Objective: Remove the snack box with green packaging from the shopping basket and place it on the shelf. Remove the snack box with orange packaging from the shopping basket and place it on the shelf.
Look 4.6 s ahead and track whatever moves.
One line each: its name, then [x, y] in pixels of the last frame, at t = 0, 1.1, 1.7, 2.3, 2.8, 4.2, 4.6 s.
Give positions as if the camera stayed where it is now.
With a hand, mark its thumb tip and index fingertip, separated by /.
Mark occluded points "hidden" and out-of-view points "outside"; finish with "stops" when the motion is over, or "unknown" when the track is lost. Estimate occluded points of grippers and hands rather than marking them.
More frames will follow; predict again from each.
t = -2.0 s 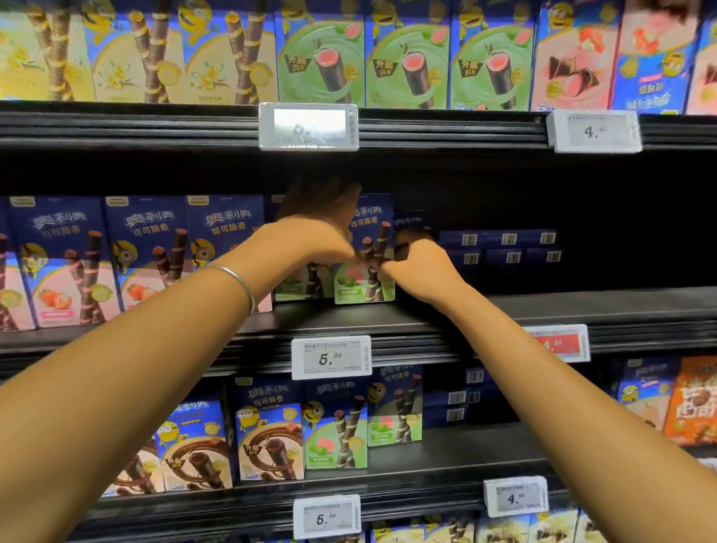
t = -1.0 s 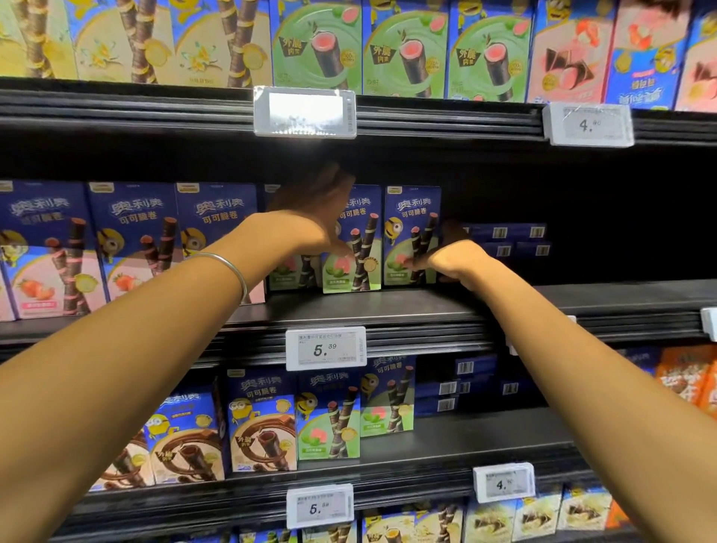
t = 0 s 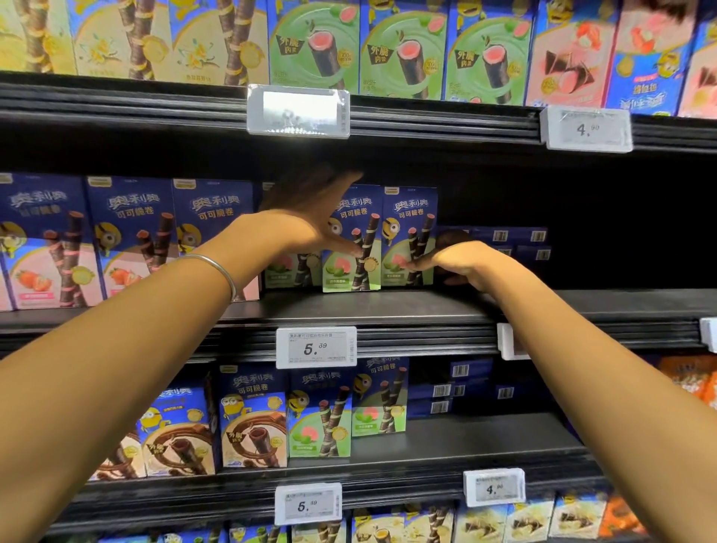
green and blue wafer roll box: [352, 240] [419, 268] hidden hidden hidden hidden hidden
green and blue wafer roll box: [409, 236] [469, 262] hidden hidden hidden hidden hidden
left hand: [361, 257]/[357, 173] [451, 260]/[429, 225] outside outside outside outside outside
right hand: [401, 265]/[414, 253] [562, 295]/[554, 272] outside outside outside outside outside

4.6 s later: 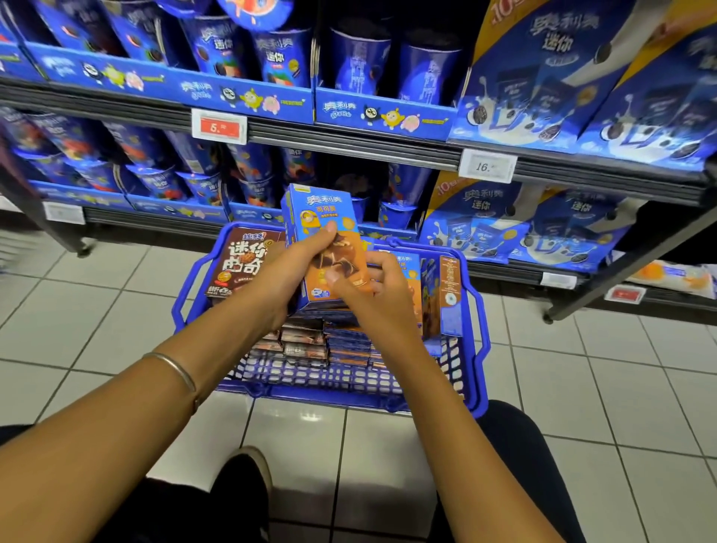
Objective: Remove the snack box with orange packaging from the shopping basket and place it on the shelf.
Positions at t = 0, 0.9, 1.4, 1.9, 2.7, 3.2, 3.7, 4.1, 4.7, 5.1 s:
orange and blue snack box: [314, 263] [306, 269] [301, 275] [310, 294] [316, 303] [324, 325] [317, 345] [320, 328] [315, 314] [329, 309]
orange and blue snack box: [328, 245] [320, 249] [314, 252] [295, 250] [314, 264] [318, 274] [307, 317] [311, 281] [311, 270] [322, 289]
orange and blue snack box: [403, 280] [396, 289] [394, 230] [342, 242] [354, 243] [374, 263] [346, 285] [366, 270] [347, 240] [335, 231]
left hand: [335, 224]/[339, 240] [327, 233]/[312, 241] [330, 244]/[308, 246] [315, 213]/[310, 242] [312, 219]/[304, 246] [300, 224]/[338, 268] [314, 236]/[339, 283] [297, 229]/[323, 265] [260, 209]/[308, 241] [283, 205]/[298, 233]
right hand: [331, 269]/[351, 258] [356, 281]/[372, 273] [416, 254]/[409, 250] [374, 255]/[362, 251] [386, 261]/[365, 268] [378, 262]/[387, 230] [387, 266]/[371, 243] [399, 260]/[396, 261] [376, 260]/[396, 254] [337, 258]/[368, 255]

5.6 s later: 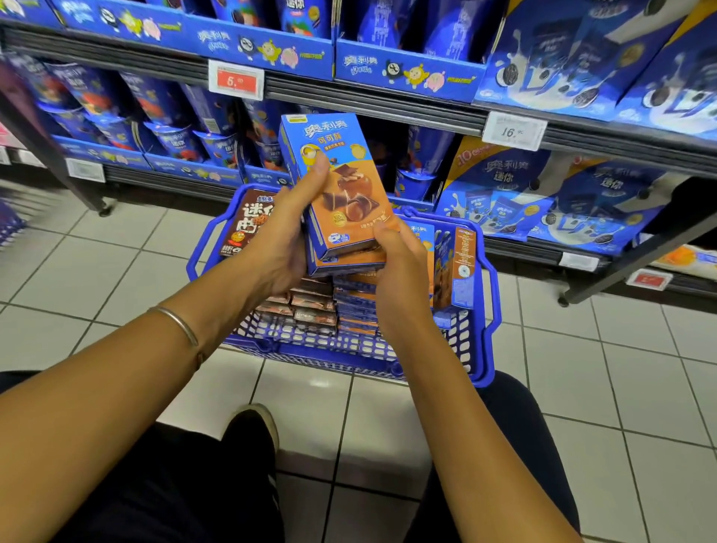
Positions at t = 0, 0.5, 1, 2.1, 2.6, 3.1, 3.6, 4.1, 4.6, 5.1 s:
orange and blue snack box: [342, 270] [321, 271] [326, 276] hidden hidden hidden hidden hidden hidden hidden
orange and blue snack box: [342, 255] [322, 254] [329, 263] hidden hidden hidden hidden hidden hidden hidden
orange and blue snack box: [336, 183] [319, 186] [332, 194] hidden hidden hidden hidden hidden hidden hidden
orange and blue snack box: [417, 252] [409, 253] [422, 230] hidden hidden hidden hidden hidden hidden hidden
left hand: [327, 166]/[353, 182] [315, 181]/[331, 186] [331, 189]/[325, 195] unknown
right hand: [375, 224]/[355, 217] [387, 273]/[430, 265] [407, 251]/[454, 224] unknown

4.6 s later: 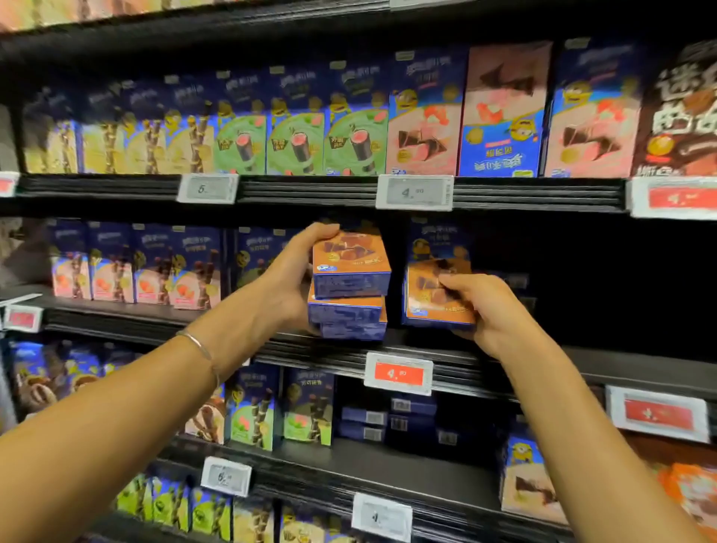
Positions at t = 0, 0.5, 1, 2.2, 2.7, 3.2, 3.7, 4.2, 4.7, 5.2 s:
orange and blue snack box: [352, 329] [370, 326] [368, 323] [380, 318] [365, 291] [366, 290] [368, 286] [392, 285] [396, 282] [422, 286]
orange and blue snack box: [347, 308] [370, 318] [366, 317] [371, 303] [363, 283] [363, 284] [367, 279] [391, 280] [396, 276] [434, 279]
orange and blue snack box: [350, 260] [373, 266] [369, 269] [396, 272] [429, 270] [417, 283] [424, 283] [461, 281] [452, 277] [463, 272]
orange and blue snack box: [438, 274] [422, 277] [412, 273] hidden hidden hidden hidden hidden hidden hidden
left hand: [346, 232]/[348, 253] [368, 253]/[382, 266] [365, 253]/[377, 265] [376, 225]/[394, 263] [372, 251]/[355, 280] [363, 259]/[349, 270] [366, 249]/[349, 265] [393, 251]/[373, 272] [400, 246]/[396, 276] [415, 239]/[429, 263]
right hand: [438, 281]/[438, 280] [411, 285]/[419, 279] [406, 276]/[423, 273] [399, 260]/[407, 273] [429, 275]/[432, 277] [436, 298]/[447, 297] [427, 290]/[447, 281] [455, 285]/[488, 274] [453, 277]/[484, 269] [435, 277]/[451, 276]

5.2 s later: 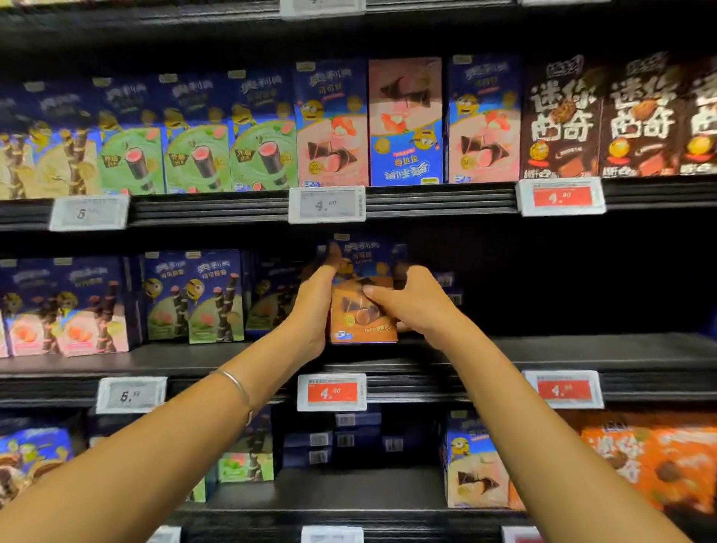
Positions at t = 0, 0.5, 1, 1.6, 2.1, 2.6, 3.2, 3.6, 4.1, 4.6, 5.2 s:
green and blue wafer roll box: [272, 296] [272, 296] [272, 296] [272, 296] [272, 296] [274, 302] [269, 298] [265, 295] [264, 296] [260, 297] [256, 293]
orange and blue snack box: [353, 297] [347, 287] [352, 293] [362, 281] [374, 289] [347, 287] [338, 284] stops
orange and blue snack box: [364, 288] [449, 289] [436, 283] stops
left hand: [339, 250]/[358, 272] [332, 296]/[329, 292] [343, 303]/[327, 298] [346, 292]/[350, 274] [355, 288]/[345, 231] [320, 307]/[318, 232] [287, 314]/[292, 273] [287, 309]/[287, 284] [283, 305]/[277, 291] [281, 294]/[289, 252] [277, 300]/[291, 236]
right hand: [363, 286]/[380, 283] [461, 296]/[468, 292] [435, 284]/[450, 269] [410, 267]/[422, 267] [389, 297]/[396, 296] [355, 296]/[376, 277] [298, 309]/[317, 310] [276, 331]/[298, 311] [279, 334]/[296, 318] [265, 335]/[289, 319] [264, 336]/[283, 316]

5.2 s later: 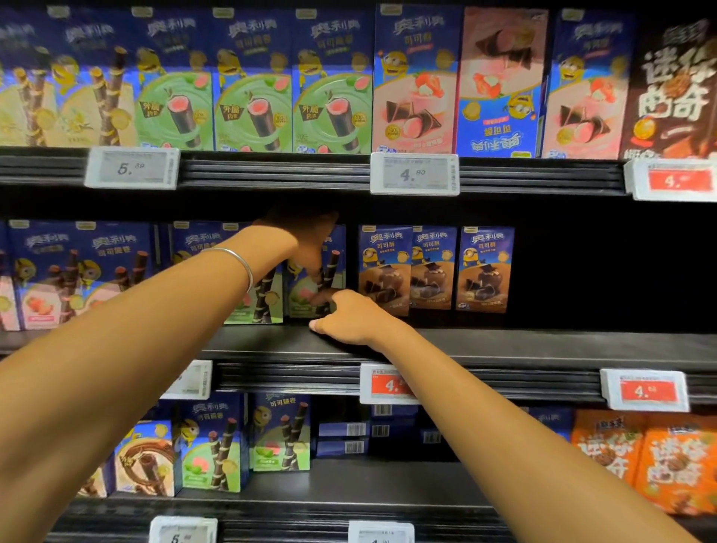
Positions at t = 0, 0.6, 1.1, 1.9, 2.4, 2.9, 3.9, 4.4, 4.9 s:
green and blue wafer roll box: [316, 272] [318, 273] [319, 273] [331, 276] [331, 276] hidden hidden hidden hidden
orange and blue snack box: [384, 270] [385, 270] [376, 270] [374, 269] [398, 280] hidden hidden hidden hidden
orange and blue snack box: [432, 268] [432, 268] [432, 268] [430, 266] [464, 283] hidden hidden hidden hidden
left hand: [317, 281]/[331, 213] [321, 280]/[330, 224] [324, 280]/[333, 223] [370, 274]/[364, 219] [414, 306]/[394, 272] outside outside outside outside
right hand: [308, 320]/[322, 299] [391, 289]/[396, 305] [380, 301]/[384, 316] [416, 305]/[417, 306] [494, 288]/[470, 290] outside outside outside outside

